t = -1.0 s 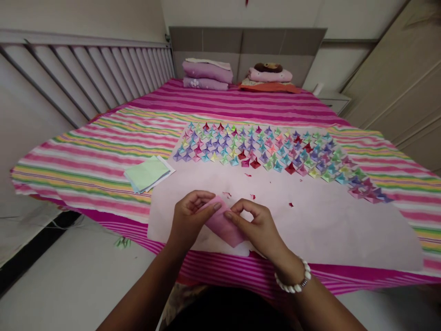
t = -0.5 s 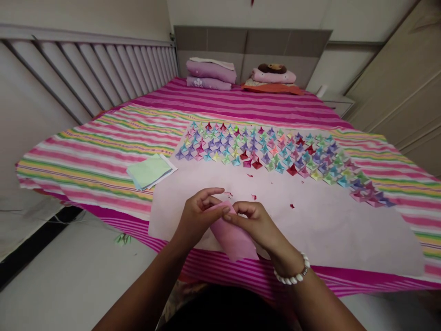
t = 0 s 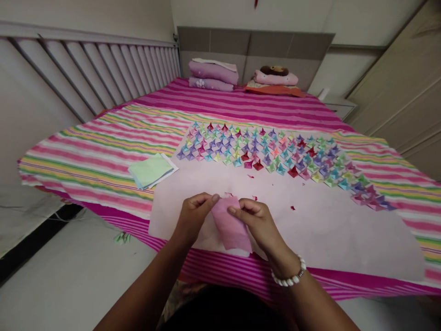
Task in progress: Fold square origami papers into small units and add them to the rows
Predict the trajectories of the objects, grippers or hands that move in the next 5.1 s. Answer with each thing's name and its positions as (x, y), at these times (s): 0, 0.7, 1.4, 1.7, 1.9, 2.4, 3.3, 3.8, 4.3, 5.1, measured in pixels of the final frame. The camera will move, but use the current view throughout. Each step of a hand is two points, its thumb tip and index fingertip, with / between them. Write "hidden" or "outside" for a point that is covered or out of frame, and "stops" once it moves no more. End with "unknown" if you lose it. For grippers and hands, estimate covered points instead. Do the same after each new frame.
pink origami paper: (231, 224) (232, 225) (233, 223) (237, 220) (238, 218) (239, 217) (225, 202) (224, 202) (224, 198) (219, 197)
left hand: (221, 199)/(219, 209) (221, 199)/(207, 218) (226, 206)/(215, 221) (232, 221)/(224, 236) (237, 232)/(228, 246) (225, 222)/(225, 222) (224, 204)/(222, 211) (224, 206)/(228, 205) (224, 207)/(230, 210) (221, 203)/(221, 210)
right hand: (229, 208)/(237, 218) (229, 206)/(237, 216) (232, 203)/(243, 214) (236, 200)/(244, 210) (237, 198)/(246, 208) (238, 196)/(250, 207) (235, 231)/(240, 196) (240, 221)/(232, 217) (240, 209)/(240, 213) (236, 213)/(240, 200)

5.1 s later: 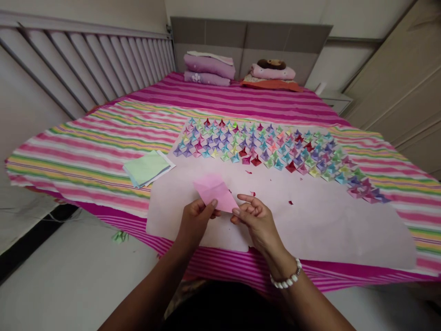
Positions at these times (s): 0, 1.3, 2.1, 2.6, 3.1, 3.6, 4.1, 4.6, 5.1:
pink origami paper: (216, 193) (236, 208) (235, 217) (235, 208) (232, 210) (228, 208) (233, 219) (234, 222) (232, 211)
left hand: (219, 200)/(219, 207) (227, 210)/(227, 201) (227, 212)/(224, 204) (225, 208)/(220, 201) (218, 209)/(213, 201) (221, 212)/(224, 206) (224, 214)/(228, 210) (225, 217)/(229, 211) (225, 206)/(230, 206)
right hand: (234, 209)/(238, 196) (233, 205)/(235, 203) (235, 195)/(241, 199) unknown

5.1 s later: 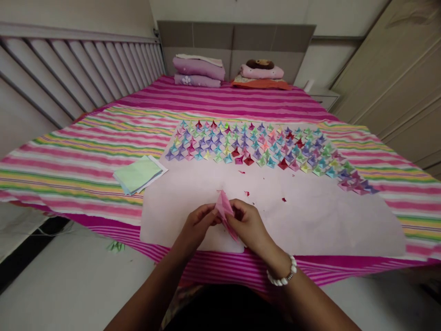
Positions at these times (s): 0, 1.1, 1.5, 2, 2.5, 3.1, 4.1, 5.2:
pink origami paper: (225, 213) (219, 211) (218, 212) (224, 216) (228, 215) (226, 215) (218, 221) (227, 218)
left hand: (218, 209)/(223, 208) (223, 212)/(223, 202) (223, 211)/(220, 201) (219, 214)/(226, 207) (219, 214)/(226, 206) (222, 214)/(224, 206) (222, 212)/(222, 199) (228, 214)/(233, 207)
right hand: (224, 213)/(221, 213) (228, 215)/(217, 209) (229, 212)/(218, 208) (233, 213)/(223, 203) (236, 212)/(229, 204) (231, 211)/(226, 202) (233, 221)/(221, 212) (230, 217)/(224, 199)

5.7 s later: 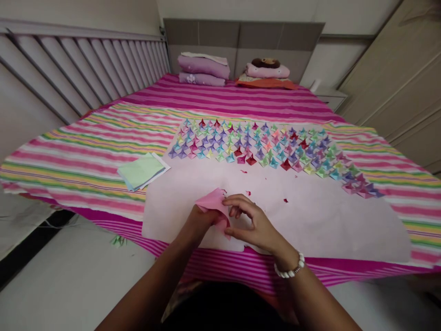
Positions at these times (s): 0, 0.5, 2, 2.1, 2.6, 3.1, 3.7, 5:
pink origami paper: (216, 205) (218, 208) (223, 213) (223, 212) (226, 207) (228, 205) (231, 201) (234, 201)
left hand: (223, 215)/(228, 213) (221, 210)/(225, 209) (225, 208)/(229, 212) (226, 208)/(230, 213) (224, 201)/(234, 206) (234, 222)/(236, 222) (229, 207)/(229, 210) (228, 209)/(229, 207)
right hand: (225, 231)/(222, 206) (226, 235)/(221, 203) (230, 223)/(226, 222) (229, 222)/(224, 222) (224, 217)/(225, 214) (226, 214)/(229, 217) (229, 206)/(230, 209) (229, 207)/(230, 202)

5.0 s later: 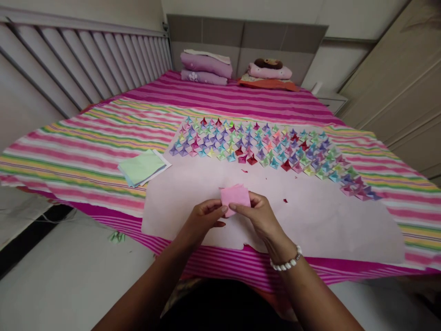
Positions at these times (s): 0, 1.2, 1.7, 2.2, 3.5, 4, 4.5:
pink origami paper: (235, 200) (230, 200) (230, 202) (231, 205) (229, 209) stops
left hand: (229, 207)/(230, 206) (228, 214)/(224, 212) (227, 215)/(226, 212) (228, 222)/(228, 200) (218, 214)/(225, 217) (215, 213)/(221, 209) (215, 212)/(223, 209)
right hand: (230, 205)/(231, 200) (235, 212)/(238, 199) (232, 219)/(232, 210) (229, 213)/(229, 216) (240, 219)/(235, 210) (238, 213)/(237, 207) (243, 210)/(239, 209)

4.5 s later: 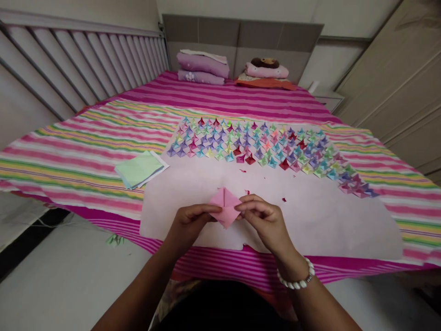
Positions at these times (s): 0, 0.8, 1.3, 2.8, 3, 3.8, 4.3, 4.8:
pink origami paper: (225, 208) (229, 208) (228, 208) (226, 221) (228, 214) (229, 216) (232, 220) (234, 221)
left hand: (214, 213)/(221, 209) (222, 216)/(225, 211) (214, 203)/(208, 187) (228, 219)/(225, 223) (228, 215)/(232, 219) (225, 214)/(229, 211) (217, 217)/(231, 217) (223, 224)/(237, 220)
right hand: (241, 210)/(238, 209) (222, 214)/(227, 198) (227, 211)/(232, 192) (228, 222)/(228, 220) (231, 217)/(230, 220) (230, 214)/(232, 213) (239, 219)/(234, 205) (231, 219)/(232, 216)

